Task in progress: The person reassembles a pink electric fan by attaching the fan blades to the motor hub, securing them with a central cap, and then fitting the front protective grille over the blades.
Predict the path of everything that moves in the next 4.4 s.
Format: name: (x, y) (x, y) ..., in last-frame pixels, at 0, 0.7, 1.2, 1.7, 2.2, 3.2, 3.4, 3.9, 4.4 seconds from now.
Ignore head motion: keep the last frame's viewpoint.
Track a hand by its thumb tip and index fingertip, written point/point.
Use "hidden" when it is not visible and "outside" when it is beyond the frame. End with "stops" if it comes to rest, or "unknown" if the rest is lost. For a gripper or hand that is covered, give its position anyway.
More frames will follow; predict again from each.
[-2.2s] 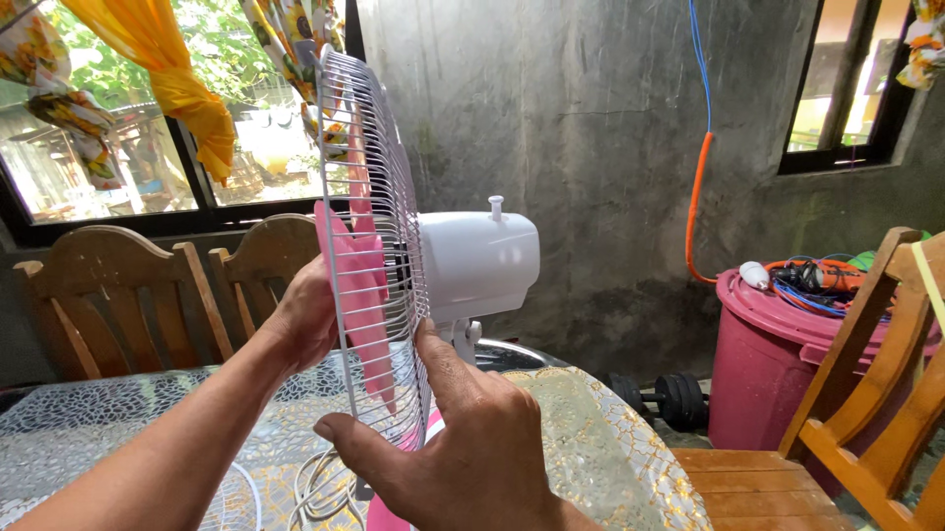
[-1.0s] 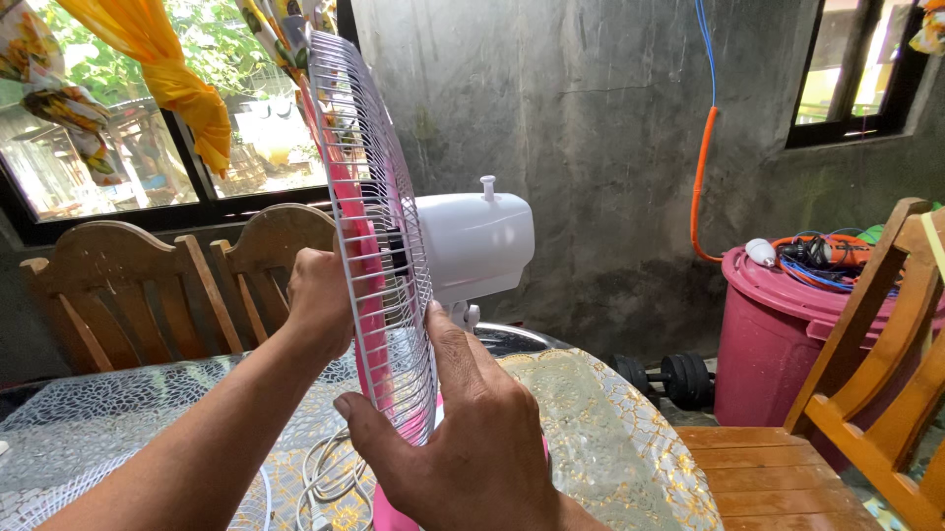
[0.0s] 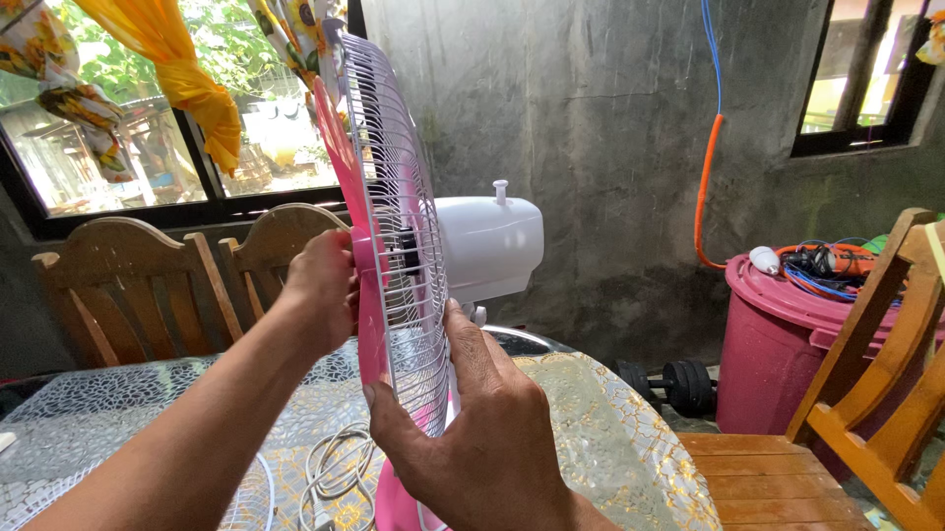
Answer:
pink and white electric fan with rear grille: (440, 277) (444, 278) (443, 276) (436, 276) (456, 278) (475, 282) (476, 283) (454, 287) (454, 287)
pink three-blade fan propeller: (366, 258) (370, 260) (376, 259) (380, 255) (401, 261) (461, 258) (462, 259) (455, 267) (452, 266)
left hand: (351, 232)/(380, 244) (365, 226)/(393, 259) (367, 223)/(404, 258) (370, 234)/(396, 271) (389, 266)/(397, 269) (474, 267)/(451, 283) (473, 267)/(452, 281) (463, 273)/(444, 287) (448, 268)/(429, 284)
right hand: (379, 394)/(449, 303) (393, 393)/(449, 299) (395, 396)/(445, 296) (432, 383)/(460, 293) (576, 338)/(562, 280) (639, 245)/(640, 224) (664, 255)/(684, 220) (470, 290)/(457, 240) (447, 292)/(436, 236)

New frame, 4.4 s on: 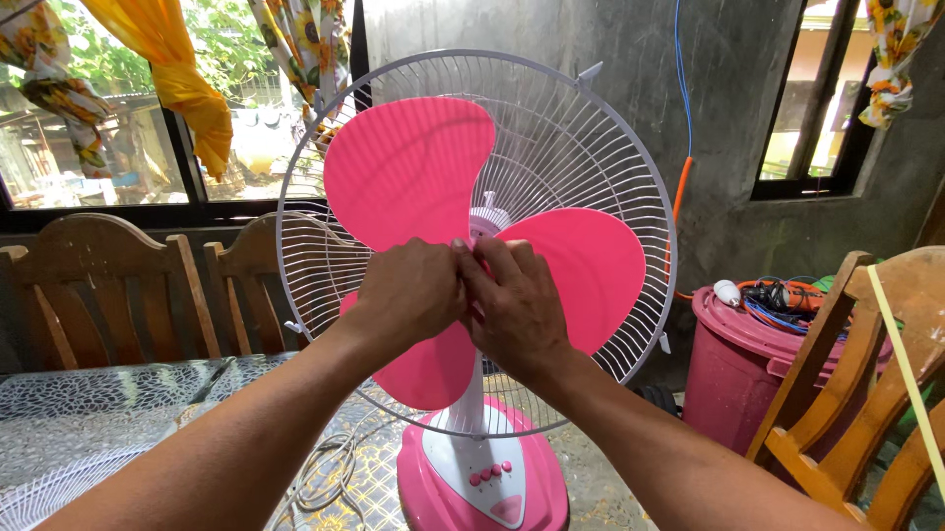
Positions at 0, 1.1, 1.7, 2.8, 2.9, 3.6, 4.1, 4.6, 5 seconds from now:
pink three-blade fan propeller: (462, 271) (458, 265) (459, 259) (462, 265) (458, 263) (464, 264) (462, 274) (454, 286) (418, 322)
left hand: (457, 274)/(437, 288) (468, 276)/(450, 290) (470, 283)/(448, 291) (465, 280)/(446, 296) (463, 281)/(444, 286) (476, 275)/(452, 293) (478, 270)/(460, 284) (456, 296)/(433, 301) (399, 474)/(390, 478)
right hand: (459, 295)/(455, 242) (465, 289)/(463, 242) (465, 290)/(467, 240) (471, 290)/(464, 239) (472, 292)/(463, 239) (474, 294)/(461, 238) (478, 289)/(461, 237) (466, 303)/(464, 236) (437, 407)/(434, 341)

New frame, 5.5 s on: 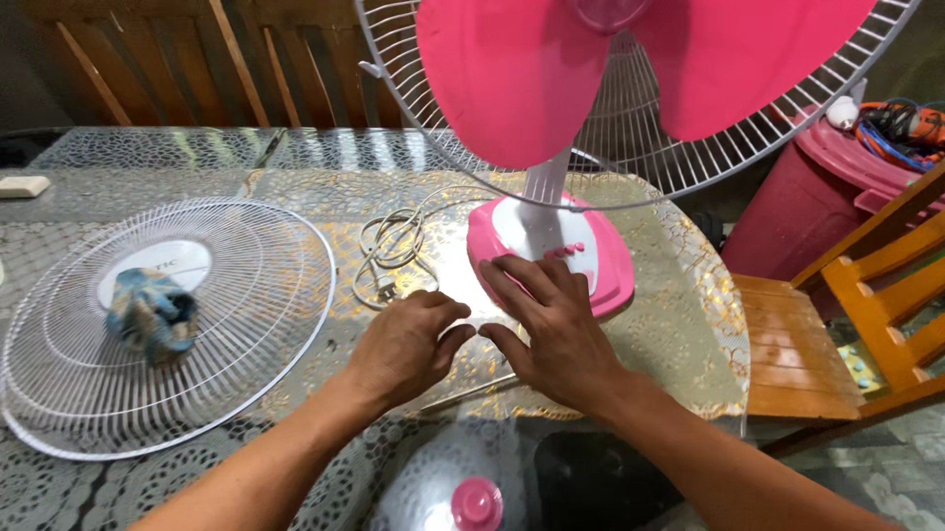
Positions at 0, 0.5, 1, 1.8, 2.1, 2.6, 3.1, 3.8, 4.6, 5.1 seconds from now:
small pink blade cap: (477, 503) (477, 503) (458, 412) (479, 380) (503, 310) (588, 119) outside outside outside outside
left hand: (470, 333)/(465, 317) (465, 376)/(465, 356) (460, 409)/(459, 390) (479, 380)/(476, 368) (502, 310)/(498, 284) (571, 158)/(569, 54) (593, 42)/outside (609, 39)/outside (605, 56)/outside (613, 42)/outside
right hand: (487, 335)/(484, 265) (497, 408)/(496, 342) (476, 426)/(473, 359) (489, 419)/(487, 362) (500, 352)/(507, 290) (580, 172)/(580, 102) (615, 51)/outside (615, 53)/outside (609, 75)/outside (605, 72)/outside

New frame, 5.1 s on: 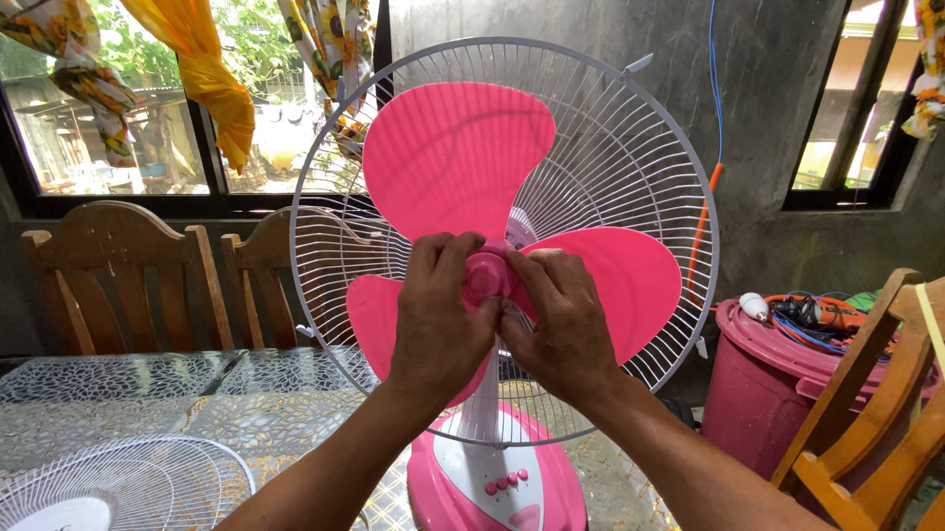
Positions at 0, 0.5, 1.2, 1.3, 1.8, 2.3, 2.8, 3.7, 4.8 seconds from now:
left hand: (494, 299)/(479, 237) (500, 301)/(501, 260) (489, 301)/(507, 276) (490, 311)/(504, 284) (501, 287)/(462, 275) (493, 282)/(451, 289) (511, 288)/(463, 285) (496, 268)/(457, 293) (488, 293)/(450, 303)

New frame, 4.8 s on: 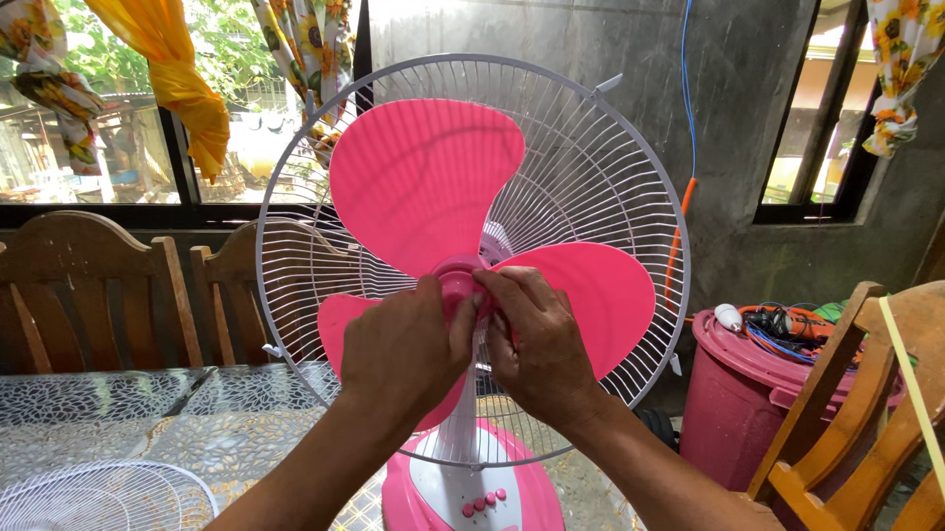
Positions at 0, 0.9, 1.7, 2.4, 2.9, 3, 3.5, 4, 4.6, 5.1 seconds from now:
left hand: (469, 302)/(431, 313) (471, 323)/(430, 291) (405, 271)/(371, 258) (385, 241)/(334, 162) (386, 241)/(335, 164) (386, 241)/(333, 165) (384, 242)/(333, 166) (385, 243)/(338, 165) stops
right hand: (491, 318)/(481, 270) (503, 328)/(492, 264) (463, 344)/(490, 282) (464, 344)/(453, 302) (461, 352)/(442, 317) (455, 353)/(440, 322) (453, 353)/(439, 329) (464, 329)/(461, 296) (470, 325)/(456, 296) (458, 318)/(473, 294)

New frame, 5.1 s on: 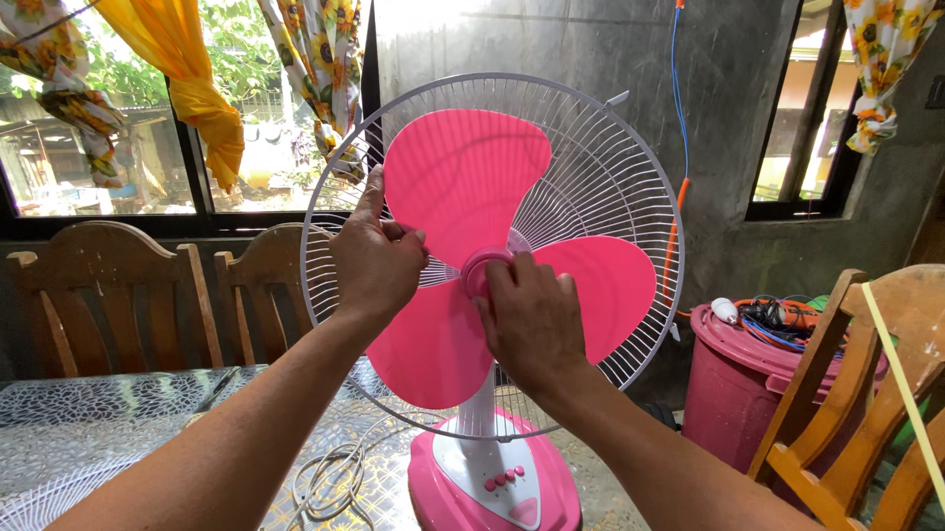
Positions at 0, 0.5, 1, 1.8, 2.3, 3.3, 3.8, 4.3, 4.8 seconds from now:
left hand: (414, 235)/(375, 167) (418, 234)/(373, 163) (460, 289)/(491, 234) (478, 323)/(463, 277) (502, 306)/(460, 287) (488, 297)/(513, 255) (499, 313)/(479, 252) (497, 307)/(457, 291) (482, 298)/(483, 273)
right hand: (480, 302)/(493, 280) (482, 304)/(489, 272) (497, 305)/(489, 281) (523, 302)/(510, 256) (526, 300)/(519, 250) (526, 296)/(521, 252) stops

